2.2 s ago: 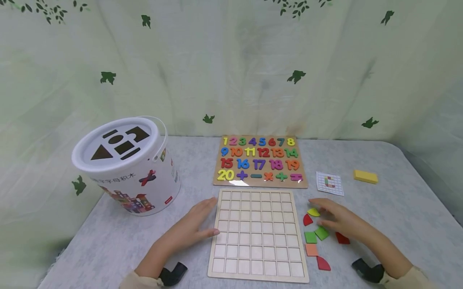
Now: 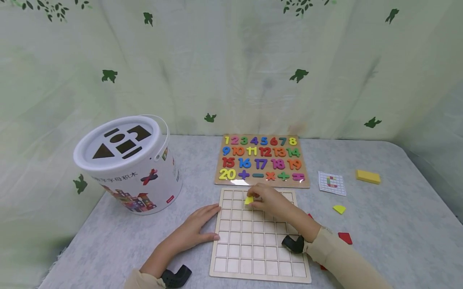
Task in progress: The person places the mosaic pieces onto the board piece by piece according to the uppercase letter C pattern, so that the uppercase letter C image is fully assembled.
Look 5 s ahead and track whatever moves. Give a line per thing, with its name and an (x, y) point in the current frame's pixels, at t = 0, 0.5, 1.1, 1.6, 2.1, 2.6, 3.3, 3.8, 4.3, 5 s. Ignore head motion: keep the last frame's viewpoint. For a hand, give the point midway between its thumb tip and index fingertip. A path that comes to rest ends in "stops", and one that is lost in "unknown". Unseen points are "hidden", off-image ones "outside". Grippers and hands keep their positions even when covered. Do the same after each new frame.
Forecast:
red square tile: (345, 238) (345, 238) (345, 238) (345, 238) (345, 238) (345, 238) (329, 218) (282, 197) (259, 199) (258, 204)
right hand: (240, 202) (240, 204) (241, 204) (263, 193) (312, 215) (332, 238) (320, 220) (276, 198) (251, 200) (250, 204)

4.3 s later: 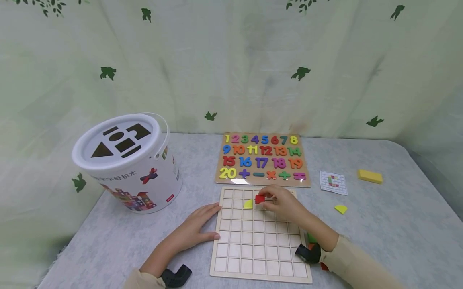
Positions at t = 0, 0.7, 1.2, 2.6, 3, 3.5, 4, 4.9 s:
yellow quarter-circle tile: (341, 209) (341, 209) (341, 209) (340, 210) (339, 210) (323, 197) (278, 191) (268, 204)
right hand: (252, 199) (251, 204) (255, 200) (329, 210) (328, 211) (313, 197) (268, 191) (259, 204)

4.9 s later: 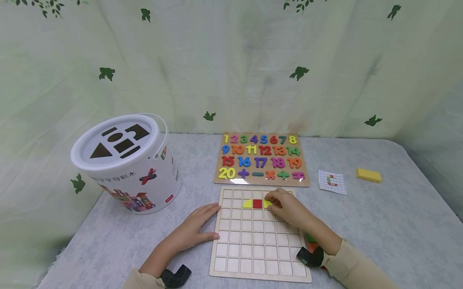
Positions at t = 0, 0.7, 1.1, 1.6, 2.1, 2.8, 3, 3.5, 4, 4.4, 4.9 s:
green square tile: (324, 233) (324, 233) (324, 233) (325, 234) (314, 216) (260, 203) (254, 210) (251, 214) (249, 214) stops
right hand: (259, 204) (283, 199) (307, 222) (314, 234) (305, 216) (253, 204) (246, 210) stops

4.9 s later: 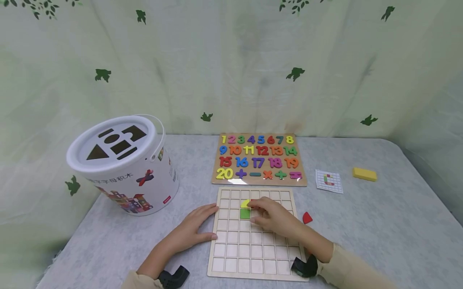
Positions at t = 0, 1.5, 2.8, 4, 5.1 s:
green square tile: hidden (310, 233) (246, 207) (245, 225) (244, 225)
right hand: (241, 212) (300, 234) (239, 208) (237, 224) (296, 216)

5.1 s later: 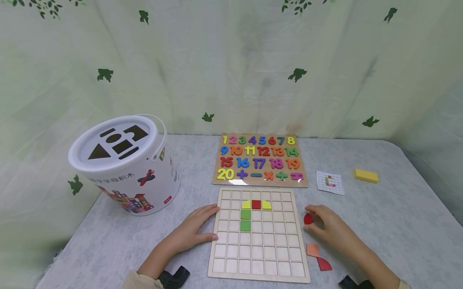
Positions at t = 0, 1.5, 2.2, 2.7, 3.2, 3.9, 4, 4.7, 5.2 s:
red quarter-circle tile: (308, 219) (263, 229) (248, 238) stops
orange square tile: (313, 250) (313, 250) (313, 250) (313, 250) (313, 250) (313, 250) (313, 250) (303, 235) (270, 237)
right hand: (297, 217) (256, 231) (239, 239) (238, 237) (250, 231) (296, 241) (297, 244) (292, 236) (259, 237)

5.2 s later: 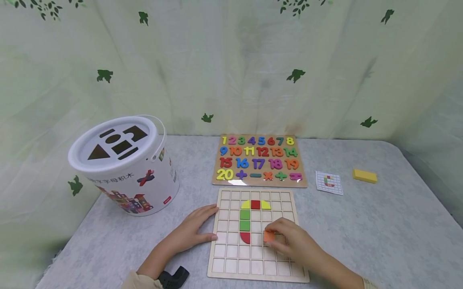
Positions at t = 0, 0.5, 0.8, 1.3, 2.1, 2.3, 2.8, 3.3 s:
orange square tile: (269, 237) (261, 239) (257, 238) stops
right hand: (258, 237) (252, 239) (249, 238) (255, 235) (305, 259) (309, 264) (307, 266) unknown

